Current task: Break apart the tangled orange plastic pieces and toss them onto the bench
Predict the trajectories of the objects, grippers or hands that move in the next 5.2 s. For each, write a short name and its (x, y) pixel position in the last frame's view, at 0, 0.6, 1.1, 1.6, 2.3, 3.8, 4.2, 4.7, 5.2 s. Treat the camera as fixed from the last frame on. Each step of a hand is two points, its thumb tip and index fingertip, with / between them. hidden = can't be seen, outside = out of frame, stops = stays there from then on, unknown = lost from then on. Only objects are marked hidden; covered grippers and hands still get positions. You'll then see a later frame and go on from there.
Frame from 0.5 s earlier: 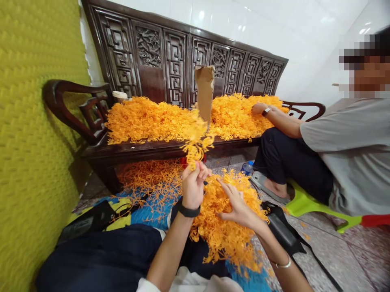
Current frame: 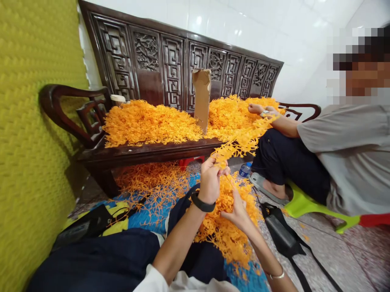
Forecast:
branched orange plastic sprig: (241, 142) (258, 137) (286, 22) (202, 72) (170, 158) (130, 178) (142, 173) (136, 183) (137, 194)
large tangled orange plastic bundle: (227, 217) (225, 214) (219, 215) (235, 222) (245, 222) (238, 211) stops
left hand: (227, 163)/(224, 166) (231, 149)/(227, 159) (204, 77)/(219, 93) (175, 106)/(186, 117) (157, 164)/(156, 151) unknown
right hand: (223, 210)/(230, 184) (220, 214)/(226, 189) (222, 218)/(225, 200) (249, 218)/(247, 210) (253, 212)/(254, 205) (138, 199)/(137, 191) (158, 181)/(158, 178) (164, 186)/(160, 180) (177, 175)/(173, 169)

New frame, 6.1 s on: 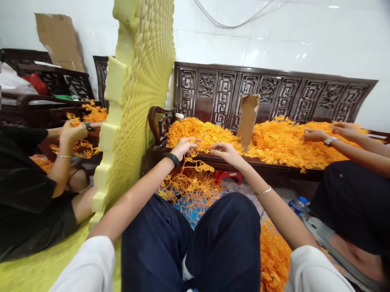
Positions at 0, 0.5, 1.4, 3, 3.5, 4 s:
branched orange plastic sprig: (192, 169) (187, 165) (188, 171) (202, 172) (213, 174) (201, 170)
small orange plastic piece: hidden hidden hidden (215, 148) (212, 127) (210, 109)
left hand: (200, 144)/(200, 140) (197, 143)/(195, 148) (198, 155)/(195, 160) (211, 149)/(208, 155) (225, 156)/(224, 163) (210, 148)/(212, 155)
right hand: (209, 151)/(209, 150) (194, 142)/(198, 143) (201, 152)/(202, 154) (214, 143)/(218, 143) unknown

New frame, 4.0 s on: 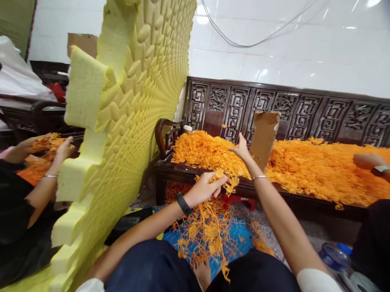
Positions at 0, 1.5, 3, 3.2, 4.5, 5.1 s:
branched orange plastic sprig: (214, 207) (201, 194) (194, 194) (187, 193) (193, 202) (194, 203)
left hand: (227, 177)/(229, 185) (208, 172)/(207, 178) (202, 176)/(204, 183) (197, 171)/(198, 177) (205, 178)/(208, 185) (205, 182)/(206, 193)

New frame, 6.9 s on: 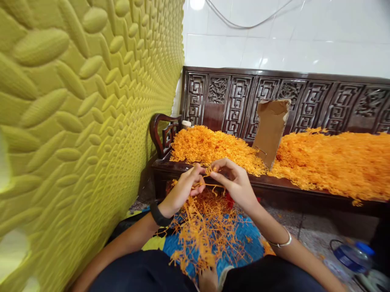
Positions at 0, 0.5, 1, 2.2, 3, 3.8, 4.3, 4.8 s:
branched orange plastic sprig: (196, 213) (195, 212) (198, 207) (197, 198) (185, 209) (191, 213) (195, 199) (194, 197)
small orange plastic piece: (208, 170) (269, 147) hidden hidden hidden hidden hidden hidden
left hand: (201, 165)/(209, 178) (213, 179)/(214, 189) (209, 170)/(210, 178) (207, 170)/(210, 170) (207, 171)/(207, 175) (202, 168)/(197, 186) (196, 175)/(194, 173) (198, 172)/(193, 171)
right hand: (211, 173)/(214, 174) (254, 154)/(256, 155) unknown

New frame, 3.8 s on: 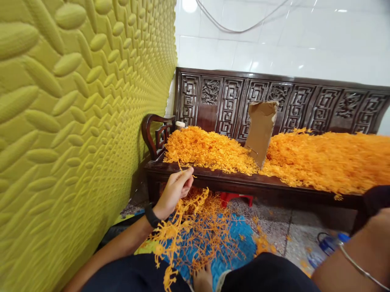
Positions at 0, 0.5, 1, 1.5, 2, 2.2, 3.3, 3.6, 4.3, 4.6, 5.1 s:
branched orange plastic sprig: (182, 213) (187, 199) (186, 197) (190, 199) (190, 204) (187, 195) (195, 195) (183, 203) (188, 218) (193, 191) (202, 199)
left hand: (193, 167)/(188, 186) (187, 175)/(185, 173) (189, 171)/(184, 171) (195, 177)/(194, 175) (195, 173)/(194, 179) (195, 175)/(194, 181) (197, 167)/(197, 170) (191, 163)/(191, 166) (159, 160)/(186, 185) (179, 162)/(166, 161) (217, 179)/(215, 175)

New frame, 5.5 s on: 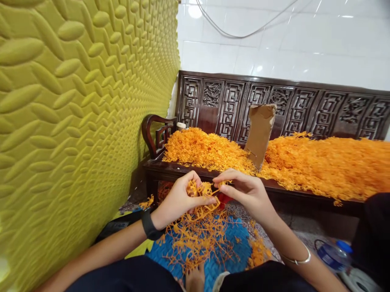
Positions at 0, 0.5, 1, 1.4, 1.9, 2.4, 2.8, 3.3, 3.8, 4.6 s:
branched orange plastic sprig: (198, 203) (205, 202) (213, 195) (205, 195) (205, 199) (201, 194) (200, 190) (192, 199) (189, 192) (195, 199)
small orange plastic piece: (221, 185) (240, 179) (256, 127) hidden hidden hidden hidden hidden hidden hidden
small orange plastic piece: hidden hidden hidden hidden (226, 178) (329, 118) hidden hidden hidden hidden
small orange plastic piece: hidden hidden hidden hidden hidden hidden (215, 186) (261, 162) (236, 135) hidden
left hand: (217, 199)/(197, 188) (216, 191)/(205, 189) (227, 195)/(214, 185) (217, 197)/(207, 181) (213, 196)/(206, 191) (216, 191)/(204, 180) (213, 187)/(202, 178) (209, 193)/(199, 187) (205, 181)/(193, 175) (209, 205)/(207, 182)
right hand: (219, 190)/(214, 180) (247, 168)/(245, 174) (244, 155)/(259, 133) (220, 187)/(213, 179) (237, 177)/(242, 179) (256, 145)/(268, 133) (217, 204)/(210, 186) (270, 167)/(269, 169) (240, 168)/(246, 153) (200, 196)/(204, 194)

